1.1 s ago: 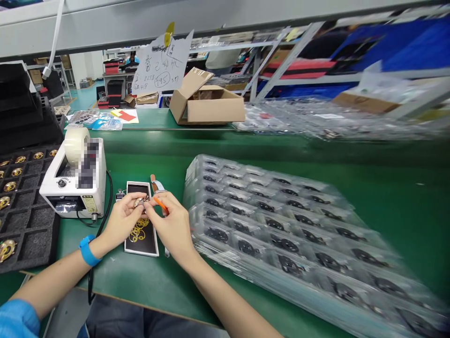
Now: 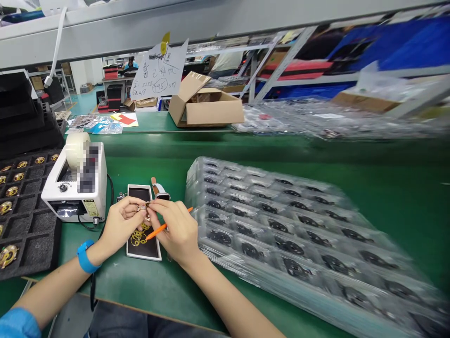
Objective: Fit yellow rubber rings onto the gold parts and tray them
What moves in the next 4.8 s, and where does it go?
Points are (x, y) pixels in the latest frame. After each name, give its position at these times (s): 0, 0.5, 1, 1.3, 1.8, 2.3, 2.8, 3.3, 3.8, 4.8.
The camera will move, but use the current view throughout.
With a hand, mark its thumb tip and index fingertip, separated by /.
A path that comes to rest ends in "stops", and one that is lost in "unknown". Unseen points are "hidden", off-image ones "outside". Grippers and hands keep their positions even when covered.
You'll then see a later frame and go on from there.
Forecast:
orange stick tool: (166, 226) (166, 226) (167, 227) (165, 225) (172, 226) (172, 224) (171, 217) (174, 221) (179, 218) (168, 217)
gold watch case: (144, 212) (142, 215) (141, 216) (142, 214) (142, 218) (141, 213) (141, 210) (138, 206) (145, 210) (145, 213)
left hand: (152, 213)/(145, 207) (151, 215)/(151, 203) (146, 215)/(152, 205) (150, 215)/(147, 206) (148, 213)/(143, 211) (149, 212)/(142, 215) (149, 209)/(144, 214) (138, 206)/(141, 210) (105, 223)/(107, 218) (142, 210)/(138, 220)
right hand: (152, 209)/(146, 208) (150, 212)/(145, 211) (151, 212)/(145, 211) (151, 210)/(146, 210) (152, 213)/(148, 217) (150, 212)/(155, 229) (149, 206)/(156, 227) (152, 204)/(153, 222) (149, 209)/(152, 219) (152, 209)/(152, 217)

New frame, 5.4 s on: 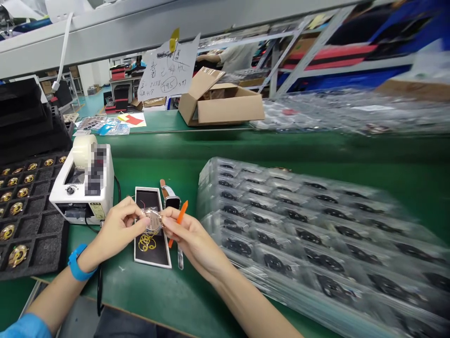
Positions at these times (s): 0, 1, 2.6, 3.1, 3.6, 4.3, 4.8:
orange stick tool: (178, 223) (174, 234) hidden hidden (365, 192) (244, 211) (294, 209)
gold watch case: (153, 222) (149, 238) (148, 164) (148, 164) (148, 164) (157, 165) (161, 165)
gold watch case: hidden hidden hidden hidden hidden (236, 200) (276, 196)
gold watch case: hidden hidden hidden hidden hidden (240, 197) (283, 191)
left hand: (149, 217)/(144, 227) (167, 248)/(162, 224) (137, 212)/(142, 209) stops
right hand: (161, 216)/(160, 225) (160, 228)/(160, 235) unknown

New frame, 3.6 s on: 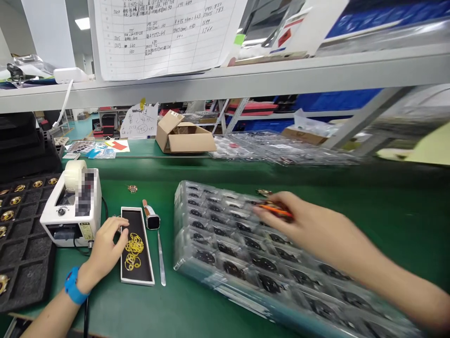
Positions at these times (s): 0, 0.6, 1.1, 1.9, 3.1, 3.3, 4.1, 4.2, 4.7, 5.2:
orange stick tool: (274, 210) (204, 226) (234, 223) (199, 220) (169, 205) (163, 208) (163, 231) (160, 233) (190, 221) (167, 260)
gold watch case: (133, 189) (141, 188) (144, 188) hidden (153, 205) stops
gold watch case: hidden (197, 217) (222, 214) (198, 215) (160, 212) (155, 217) (148, 244) (147, 250) (136, 230) (134, 223)
gold watch case: hidden (197, 215) (223, 211) (197, 213) (156, 213) (149, 217) (112, 273) stops
right hand: (245, 207)/(272, 215) (185, 218)/(191, 222) (217, 211)/(217, 220) (187, 219)/(196, 219) (156, 203)/(168, 216) (150, 206)/(161, 216) (147, 234)/(148, 242) (143, 238)/(142, 244) (172, 206)/(164, 226) (151, 250)/(140, 247)

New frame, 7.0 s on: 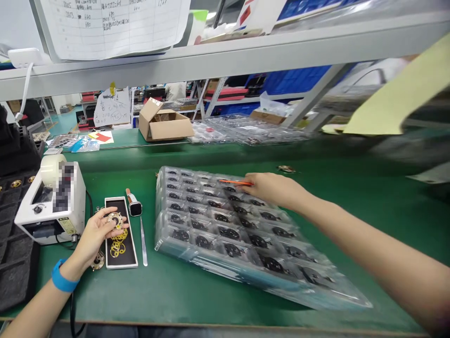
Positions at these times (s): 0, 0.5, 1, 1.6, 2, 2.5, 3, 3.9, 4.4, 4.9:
orange stick tool: hidden (226, 187) (210, 186) (141, 216) (152, 274) (148, 266) (157, 273) (151, 220) (150, 219) (142, 223)
black round insert: hidden hidden (189, 191) (125, 218) (126, 242) (130, 229) (131, 235) (123, 222) (123, 221) (121, 219)
left hand: (120, 218)/(119, 209) (120, 225)/(121, 211) (122, 228)/(125, 211) (125, 224)/(126, 226) (118, 222)/(119, 207) (117, 218)/(117, 204) (120, 224)/(120, 207) (125, 228)/(129, 211) (127, 228)/(128, 212) (128, 222)/(126, 213)

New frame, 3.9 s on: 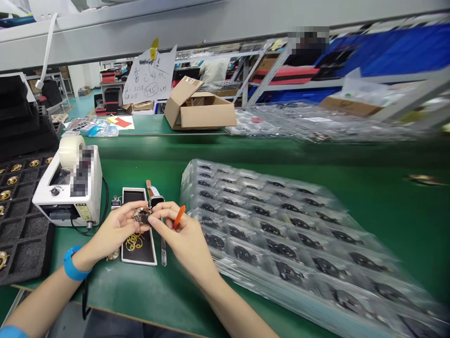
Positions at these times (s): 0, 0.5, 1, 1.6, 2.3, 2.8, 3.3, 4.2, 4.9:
orange stick tool: (179, 218) (177, 216) (167, 219) (149, 219) (164, 243) (163, 244) (162, 245) (163, 252) (170, 224)
gold watch case: (143, 217) (143, 216) (140, 214) (136, 217) (140, 221) (138, 222) (139, 222) (134, 223) (139, 221)
left hand: (147, 223)/(152, 204) (150, 223)/(151, 204) (150, 217)/(147, 206) (143, 221)/(146, 222) (150, 220)/(145, 210) (146, 224)/(148, 214) (144, 226)/(149, 215) (142, 228)/(135, 227) (144, 214)/(141, 228)
right hand: (151, 217)/(150, 223) (149, 213)/(148, 219) (148, 213)/(146, 219) (145, 215)/(144, 221) (148, 219)/(143, 217) (147, 221)/(143, 221) (147, 220)/(143, 221) (146, 227)/(146, 238) (148, 214)/(157, 235)

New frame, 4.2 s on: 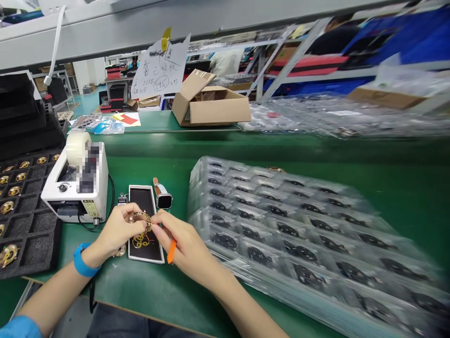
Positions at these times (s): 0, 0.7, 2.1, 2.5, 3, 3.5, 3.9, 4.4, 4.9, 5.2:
orange stick tool: (172, 250) (179, 222) (181, 222) (177, 221) (177, 220) (176, 221) (180, 219) (180, 249) (164, 156) (132, 192)
gold watch case: (141, 221) (147, 218) (145, 221) (148, 220) (148, 219) (146, 219) (147, 218) (148, 256) (149, 159) (145, 164)
left hand: (149, 225)/(142, 224) (152, 212)/(149, 225) (96, 203)/(95, 213) (144, 219)/(140, 231) (143, 219)/(141, 229) (143, 219)/(140, 228) (133, 212)/(132, 216) (155, 269)/(159, 235) (108, 253)/(118, 252) (94, 255)/(105, 257)
right hand: (154, 225)/(153, 235) (156, 211)/(165, 233) (155, 217)/(151, 223) (157, 216)/(155, 225) (157, 217)/(157, 226) (155, 217)/(155, 226) (158, 215)/(157, 222) (167, 247)/(163, 258) (152, 160)/(152, 161) (129, 195)/(125, 186)

